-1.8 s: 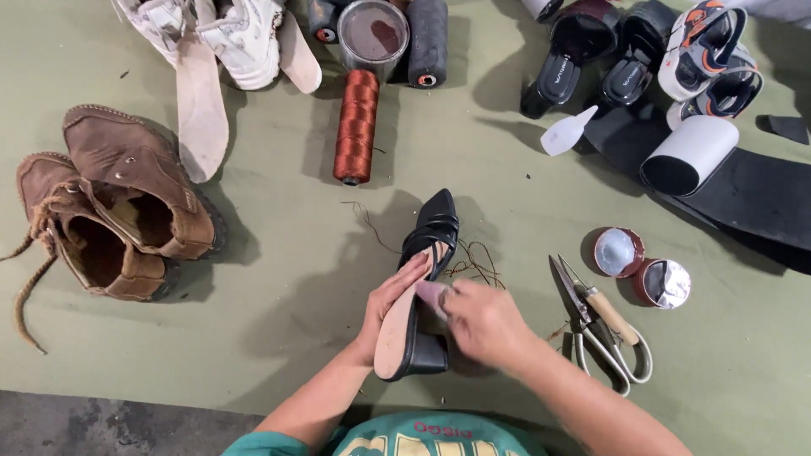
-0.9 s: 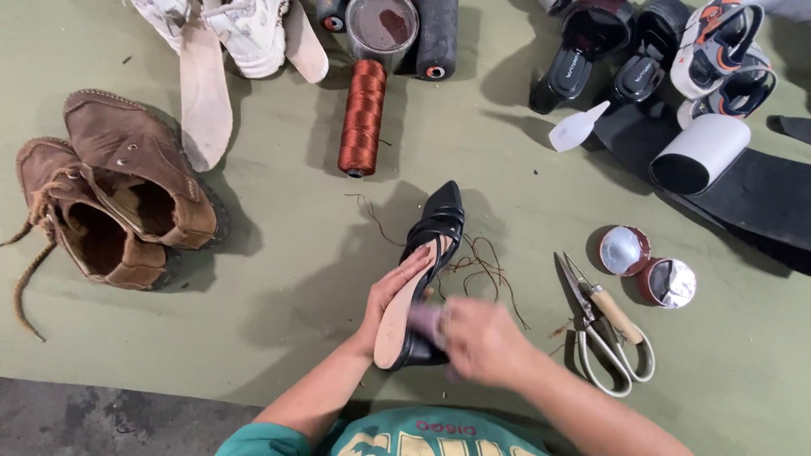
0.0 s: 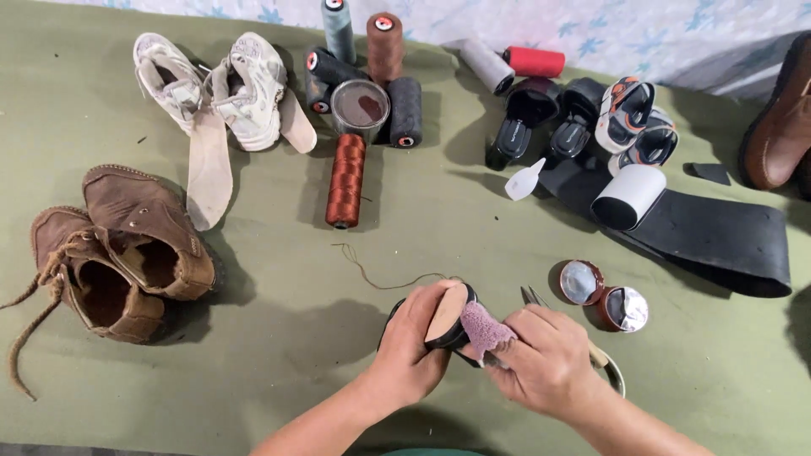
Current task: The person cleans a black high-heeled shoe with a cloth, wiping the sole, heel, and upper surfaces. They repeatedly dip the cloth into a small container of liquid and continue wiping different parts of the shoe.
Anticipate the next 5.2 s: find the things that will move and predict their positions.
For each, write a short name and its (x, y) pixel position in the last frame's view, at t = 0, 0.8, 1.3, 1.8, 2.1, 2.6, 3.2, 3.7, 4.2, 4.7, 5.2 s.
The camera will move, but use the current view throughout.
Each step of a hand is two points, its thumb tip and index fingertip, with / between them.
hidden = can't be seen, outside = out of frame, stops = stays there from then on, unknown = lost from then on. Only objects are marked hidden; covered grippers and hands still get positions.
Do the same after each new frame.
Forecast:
left hand: (430, 338)/(457, 291) (425, 302)/(429, 272) (419, 283)/(431, 279) (411, 279)/(429, 282) (412, 277)/(429, 280) (412, 276)/(429, 280) (410, 279)/(424, 280) (411, 278)/(422, 290) (411, 278)/(420, 289) (451, 319)/(422, 278) (453, 322)/(426, 278)
right hand: (476, 347)/(500, 344) (456, 300)/(458, 306) (449, 314)/(439, 313) (448, 287)/(447, 284) (448, 289)/(448, 294) (441, 296)/(438, 295) (470, 307)/(472, 316) (623, 322)/(621, 324) (610, 323)/(596, 309) (500, 295)/(500, 305) (467, 286)/(457, 292)

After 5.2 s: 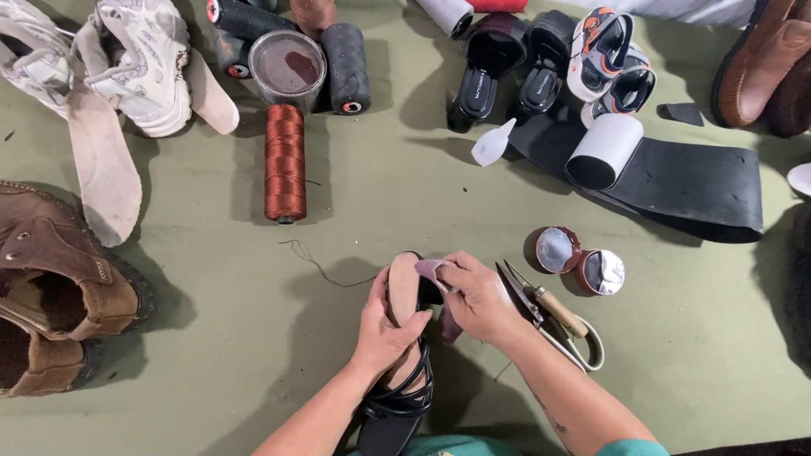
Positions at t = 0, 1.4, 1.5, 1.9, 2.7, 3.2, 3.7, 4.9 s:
small polish tin with foil: (601, 272) (601, 272) (601, 272) (601, 272) (601, 272) (601, 272) (601, 272) (530, 260)
left hand: (429, 316)/(394, 267) (429, 315)/(393, 267) (429, 315)/(393, 266) (427, 313)/(393, 267) (420, 309)/(392, 266) (416, 304)/(394, 265) stops
right hand: (440, 279)/(430, 286) (444, 290)/(437, 296) (445, 295)/(438, 300) (436, 293)/(447, 306) (442, 275)/(422, 256) (435, 283)/(413, 265) (438, 290)/(429, 278) (563, 265)/(570, 257)

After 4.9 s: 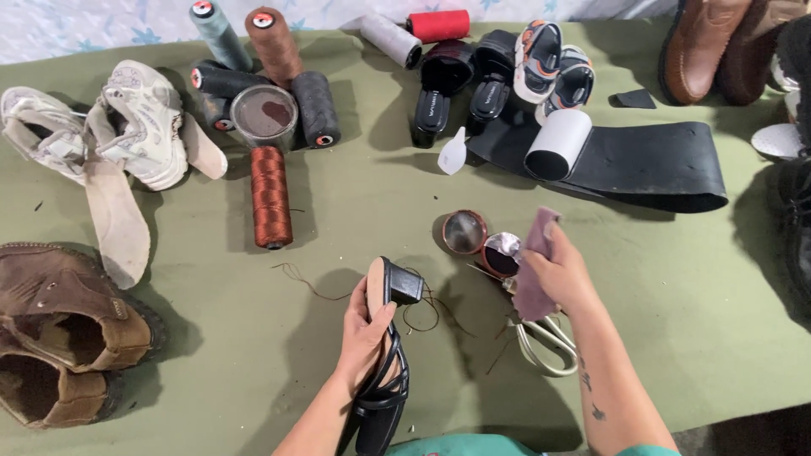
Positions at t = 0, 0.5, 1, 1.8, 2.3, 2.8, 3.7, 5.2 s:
small polish tin with foil: (503, 253) (499, 250) (481, 238) (484, 207) stops
left hand: (391, 303)/(376, 275) (391, 304)/(375, 276) (390, 304)/(377, 275) (390, 305)/(375, 276) (393, 309)/(370, 276) (367, 295)/(372, 276) (376, 302)/(371, 276) (352, 294)/(369, 280)
right hand: (527, 252)/(535, 245) (530, 271)/(539, 248) (511, 245)/(528, 234) (468, 224)/(517, 173) (438, 297)/(435, 292) (418, 314)/(416, 309) (417, 317)/(409, 303) (406, 343)/(401, 326)

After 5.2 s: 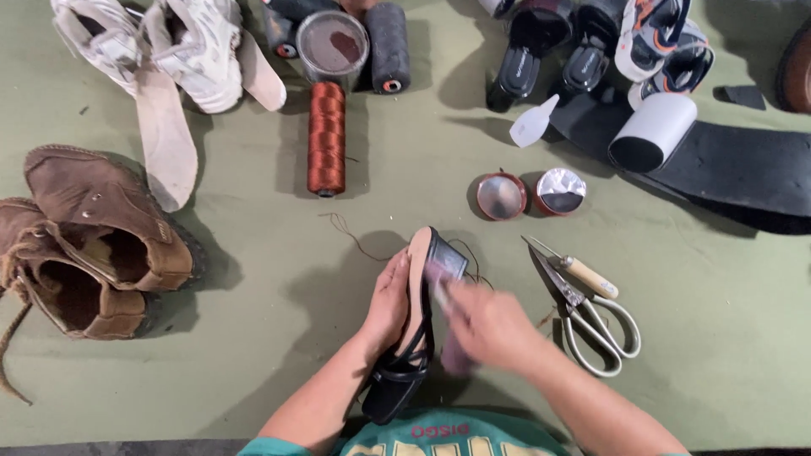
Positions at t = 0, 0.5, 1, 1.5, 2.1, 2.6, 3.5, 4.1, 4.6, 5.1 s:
left hand: (404, 258)/(419, 246) (402, 255)/(418, 246) (402, 261)/(419, 248) (401, 260)/(416, 247) (407, 265)/(415, 247) (400, 264)/(411, 249) (406, 261)/(413, 249) (434, 284)/(412, 249) stops
right hand: (452, 318)/(449, 300) (475, 302)/(466, 281) (454, 310)/(456, 287) (452, 305)/(456, 273) (454, 294)/(465, 256) (439, 281)/(448, 240) (451, 309)/(453, 270) (430, 279)/(443, 258) (446, 290)/(476, 252) (444, 284)/(456, 247)

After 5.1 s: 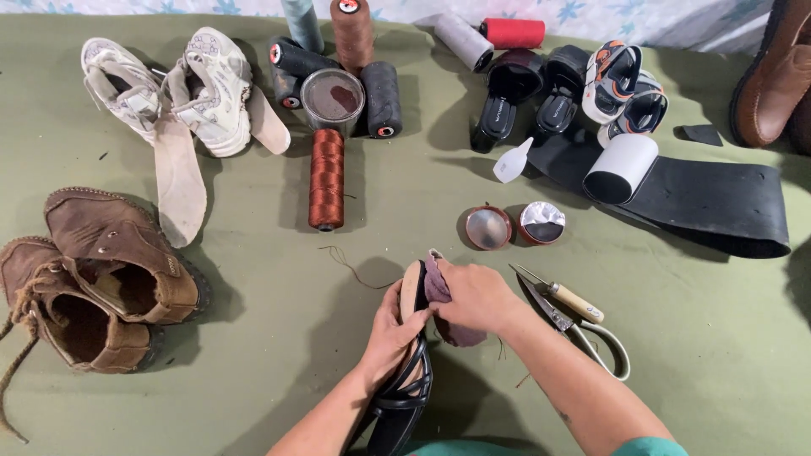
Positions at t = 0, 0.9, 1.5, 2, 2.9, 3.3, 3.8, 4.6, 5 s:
left hand: (429, 309)/(412, 277) (437, 322)/(417, 280) (431, 319)/(408, 277) (430, 321)/(410, 279) (436, 334)/(413, 286) (433, 327)/(412, 283) (402, 265)/(401, 243) (428, 304)/(412, 254) (425, 333)/(415, 270)
right hand: (433, 308)/(444, 274) (462, 311)/(469, 317) (440, 311)/(455, 298) (437, 314)/(442, 276) (456, 329)/(465, 324) (435, 329)/(435, 295) (439, 311)/(441, 291) (473, 340)/(439, 318) (476, 323)/(453, 302)

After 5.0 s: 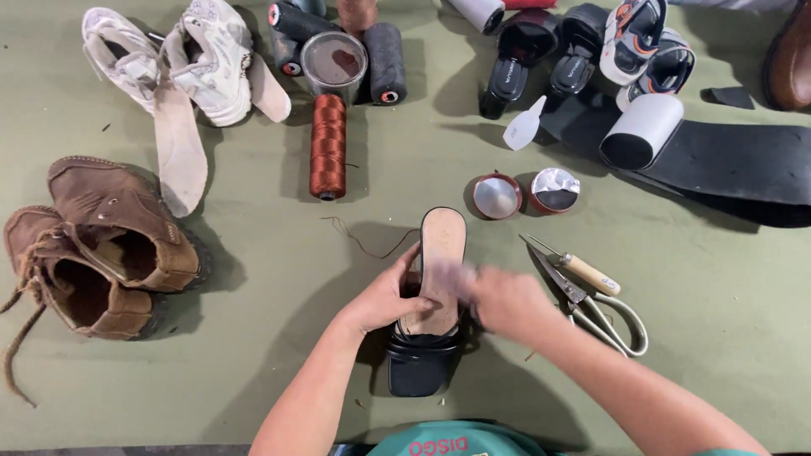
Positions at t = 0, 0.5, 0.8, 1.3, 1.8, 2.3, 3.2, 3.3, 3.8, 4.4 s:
left hand: (433, 305)/(422, 241) (434, 300)/(420, 239) (453, 366)/(431, 302) (388, 310)/(386, 254) (383, 303)/(375, 248) (386, 306)/(391, 243) (401, 310)/(411, 264) (403, 307)/(410, 261) (400, 300)/(408, 270) (397, 284)/(385, 254)
right hand: (486, 297)/(462, 276) (472, 310)/(466, 296) (473, 312)/(469, 294) (436, 307)/(449, 308) (413, 309)/(408, 268) (401, 334)/(403, 315) (419, 315)/(427, 310) (427, 282)/(428, 279) (430, 254)/(429, 230) (407, 302)/(409, 293)

